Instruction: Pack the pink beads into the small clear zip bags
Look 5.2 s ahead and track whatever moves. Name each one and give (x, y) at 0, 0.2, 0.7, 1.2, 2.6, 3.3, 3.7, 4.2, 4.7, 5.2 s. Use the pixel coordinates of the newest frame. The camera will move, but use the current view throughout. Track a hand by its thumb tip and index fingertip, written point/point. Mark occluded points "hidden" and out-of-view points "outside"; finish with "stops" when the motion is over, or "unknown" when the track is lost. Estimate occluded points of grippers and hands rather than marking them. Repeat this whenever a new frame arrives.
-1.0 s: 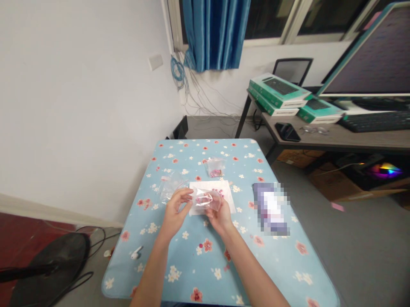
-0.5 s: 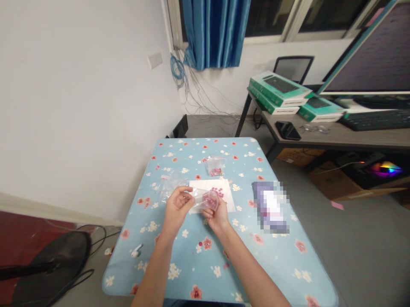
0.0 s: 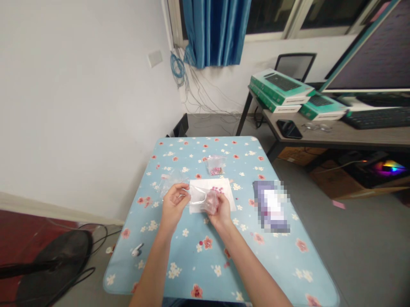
small clear zip bag: (202, 200) (200, 198) (172, 186) (170, 187) (171, 196) stops
left hand: (191, 196)/(188, 188) (187, 193)/(182, 186) (161, 186)/(156, 181) (161, 187)/(157, 183) (177, 218)/(173, 190) (177, 209)/(172, 192) (181, 211)/(174, 192) (166, 186)/(173, 178) (166, 175)/(170, 174) (175, 187)/(176, 185)

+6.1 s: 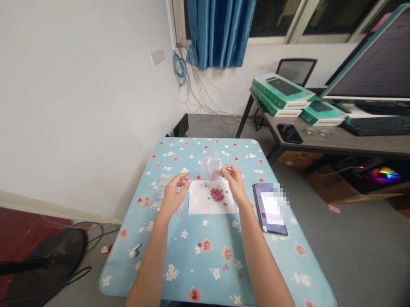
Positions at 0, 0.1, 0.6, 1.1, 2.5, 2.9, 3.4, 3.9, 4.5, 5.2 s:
small clear zip bag: (211, 168) (207, 174) (207, 189) (209, 194) (207, 205) (206, 208) (209, 207) (209, 204) (202, 208) (199, 203)
left hand: (189, 181)/(189, 175) (193, 182)/(194, 176) (199, 190)/(199, 194) (205, 198)/(206, 201) (218, 221)/(209, 188) (215, 216)/(208, 193) (211, 213)/(214, 191) (204, 212)/(206, 187) (207, 212)/(207, 191) (198, 206)/(195, 187)
right hand: (222, 169)/(223, 171) (219, 175)/(220, 176) (216, 186)/(218, 188) (209, 194)/(208, 198) (218, 202)/(215, 206) (216, 204)/(214, 206) (208, 204)/(203, 209) (223, 192)/(214, 201) (214, 197)/(211, 205) (214, 194)/(214, 208)

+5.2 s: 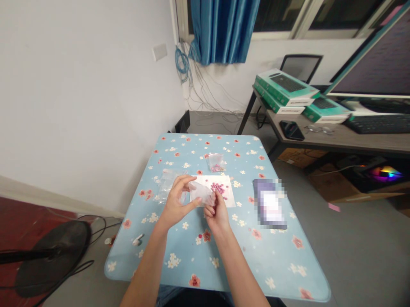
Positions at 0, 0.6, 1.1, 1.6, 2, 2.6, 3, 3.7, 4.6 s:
small clear zip bag: (201, 194) (169, 180) (173, 182) stops
small clear zip bag: (216, 162) (216, 162) (216, 162) (216, 162) (216, 162) (216, 162) (218, 160) (205, 191) (204, 193)
left hand: (200, 198)/(197, 179) (163, 185)/(161, 174) (170, 182)/(163, 173) (168, 179)/(166, 174) (166, 179)/(165, 175) (167, 181)/(166, 176) (167, 181)/(166, 176) (192, 186)/(193, 183) (202, 193)/(198, 194)
right hand: (215, 188)/(215, 201) (209, 180)/(213, 188) (209, 182)/(213, 187) (208, 182)/(213, 187) (212, 179)/(215, 187) (223, 165)/(225, 166) (227, 164)/(226, 166) (216, 185)/(216, 188) (214, 187)/(213, 184)

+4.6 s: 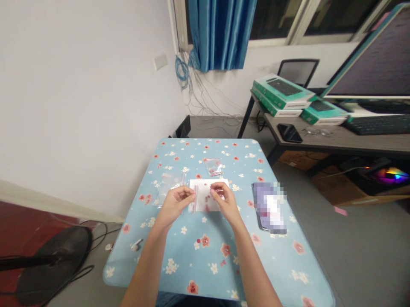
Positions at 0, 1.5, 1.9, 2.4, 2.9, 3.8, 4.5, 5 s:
small clear zip bag: (201, 197) (181, 194) (185, 195) (199, 201) (203, 205) (203, 201) (207, 206) (204, 202)
left hand: (198, 196)/(195, 197) (181, 191)/(180, 192) (189, 191)/(186, 192) (202, 202)/(197, 203) (206, 203)/(201, 204) (205, 200)/(204, 201) stops
right hand: (211, 190)/(211, 188) (218, 168)/(220, 164) (208, 181)/(210, 184) (198, 205)/(201, 214) (203, 204)/(208, 215) (206, 200)/(210, 211) (214, 201)/(216, 210) (213, 203)/(207, 201)

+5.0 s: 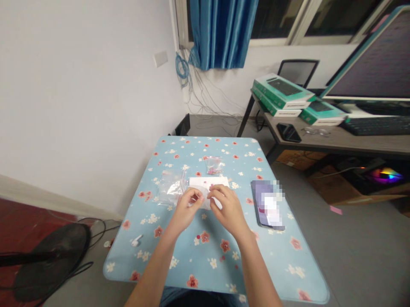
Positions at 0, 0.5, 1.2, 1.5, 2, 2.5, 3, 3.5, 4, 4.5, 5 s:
small clear zip bag: (205, 199) (203, 196) (207, 195) (205, 197) (204, 200) (203, 197) (197, 193) (171, 189) (172, 186) stops
left hand: (204, 197)/(203, 200) (201, 194)/(202, 195) (201, 195)/(202, 198) (199, 193)/(200, 196) (199, 198)/(198, 204) (196, 195)/(194, 202) (186, 189)/(185, 196) (159, 183)/(158, 187) (157, 183)/(161, 187) (160, 182)/(161, 182) (203, 194)/(202, 189)
right hand: (213, 200)/(207, 198) (208, 195)/(202, 189) (218, 189)/(212, 187) (214, 189)/(208, 191) (210, 192)/(205, 194) (210, 193)/(210, 199) (213, 189)/(212, 202) (208, 182)/(211, 188) (208, 184)/(210, 188) (209, 185)/(210, 189) (219, 174)/(219, 183)

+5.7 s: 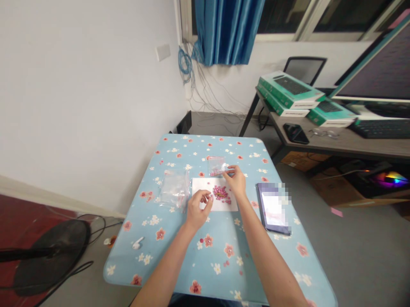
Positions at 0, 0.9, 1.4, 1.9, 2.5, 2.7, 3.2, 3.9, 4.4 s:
small clear zip bag: (218, 166) (221, 191) (215, 198) (215, 211) (212, 215) (213, 212) (218, 218) (217, 210) (211, 210)
left hand: (210, 198)/(211, 196) (203, 190)/(207, 189) (207, 198)/(206, 203) (212, 212)/(213, 216) (211, 212)/(210, 219) (210, 211)/(207, 220) (222, 242)/(220, 201) (210, 219)/(214, 197) (206, 218)/(211, 199)
right hand: (225, 173)/(227, 168) (238, 188)/(239, 186) (224, 203)/(226, 206) (214, 208)/(215, 221) (214, 209)/(215, 220) (216, 209)/(217, 220) (224, 212)/(228, 222) (233, 204)/(230, 211) (218, 202)/(219, 210)

